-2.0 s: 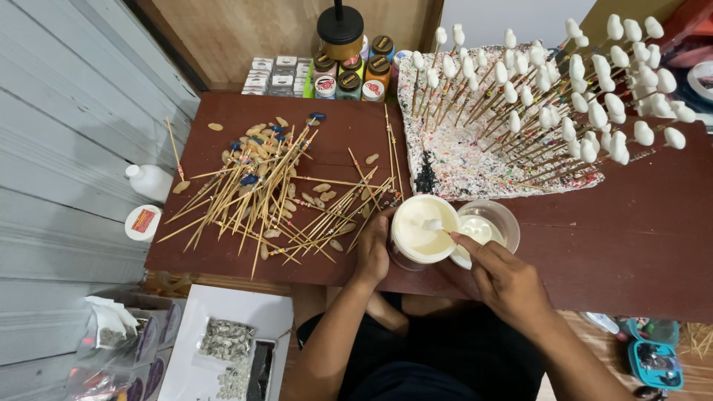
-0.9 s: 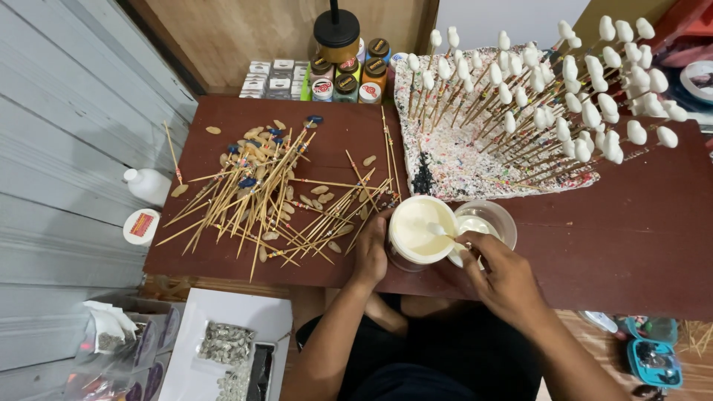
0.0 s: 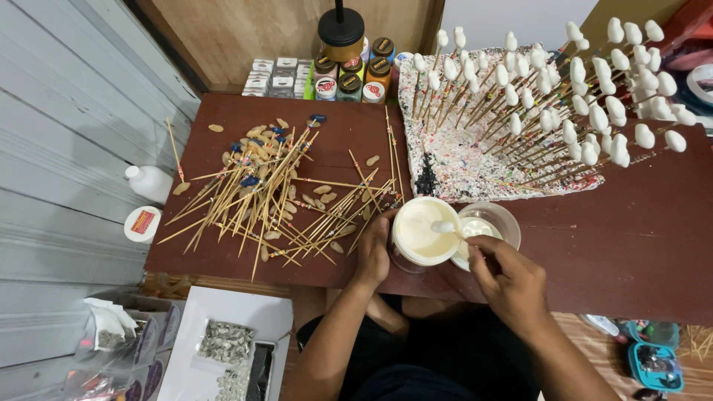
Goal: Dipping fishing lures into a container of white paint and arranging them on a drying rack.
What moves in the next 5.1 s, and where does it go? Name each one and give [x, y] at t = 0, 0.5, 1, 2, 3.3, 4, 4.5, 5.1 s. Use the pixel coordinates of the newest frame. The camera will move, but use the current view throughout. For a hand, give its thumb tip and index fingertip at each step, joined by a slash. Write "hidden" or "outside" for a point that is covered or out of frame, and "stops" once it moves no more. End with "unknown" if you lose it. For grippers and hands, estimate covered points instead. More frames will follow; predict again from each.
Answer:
white-coated lure on a wooden skewer: [446, 227] [440, 232] [463, 229] [454, 228] [452, 226] [443, 231] [451, 225] [452, 227]
right hand: [473, 246]/[467, 242] [466, 256]/[465, 244] [493, 250]/[495, 243] [479, 248]/[471, 242] [481, 242]/[477, 234] [476, 242]/[476, 242] [494, 228]/[486, 242] [491, 230]/[494, 240]

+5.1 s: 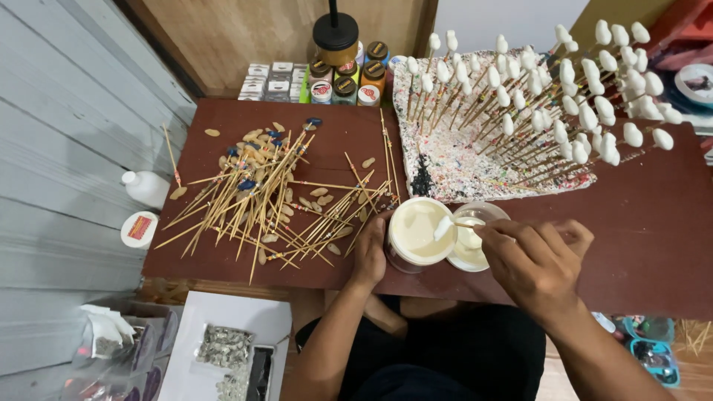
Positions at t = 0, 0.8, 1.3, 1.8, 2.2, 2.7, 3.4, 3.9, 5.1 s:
white-coated lure on a wooden skewer: [446, 225] [454, 230] [460, 224] [482, 232] [495, 249] [481, 246] [480, 251] [493, 238] [507, 244]
right hand: [484, 228]/[487, 238] [485, 230]/[492, 236] [488, 236]/[487, 231] [505, 232]/[490, 230] [509, 237]/[498, 236] [514, 241]/[511, 246] [502, 245]/[499, 247] [523, 246]/[523, 241] [532, 259]/[530, 256]

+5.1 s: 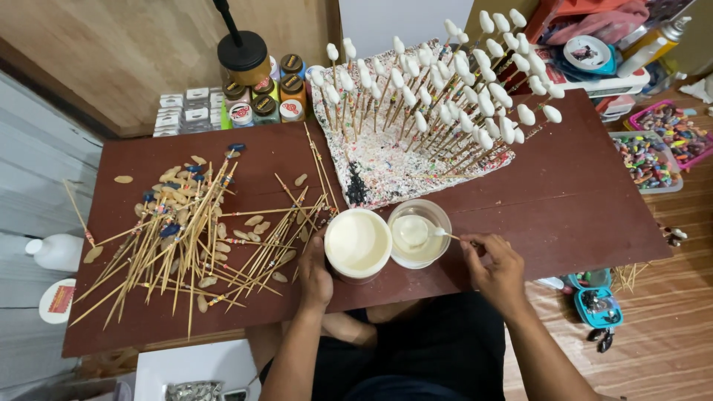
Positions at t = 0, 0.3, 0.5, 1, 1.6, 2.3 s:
white-coated lure on a wooden skewer: [440, 232] [453, 231] [439, 232] [442, 233] [465, 154] [458, 146]
left hand: [315, 238]/[337, 226] [316, 238]/[336, 226] [315, 238]/[337, 226] [320, 230]/[340, 222] [320, 224]/[338, 215] [317, 222]/[337, 215]
right hand: [464, 241]/[462, 239] [477, 241]/[476, 238] [464, 241]/[463, 240] [463, 244]/[463, 240] [454, 167]/[455, 164] [445, 158]/[446, 157]

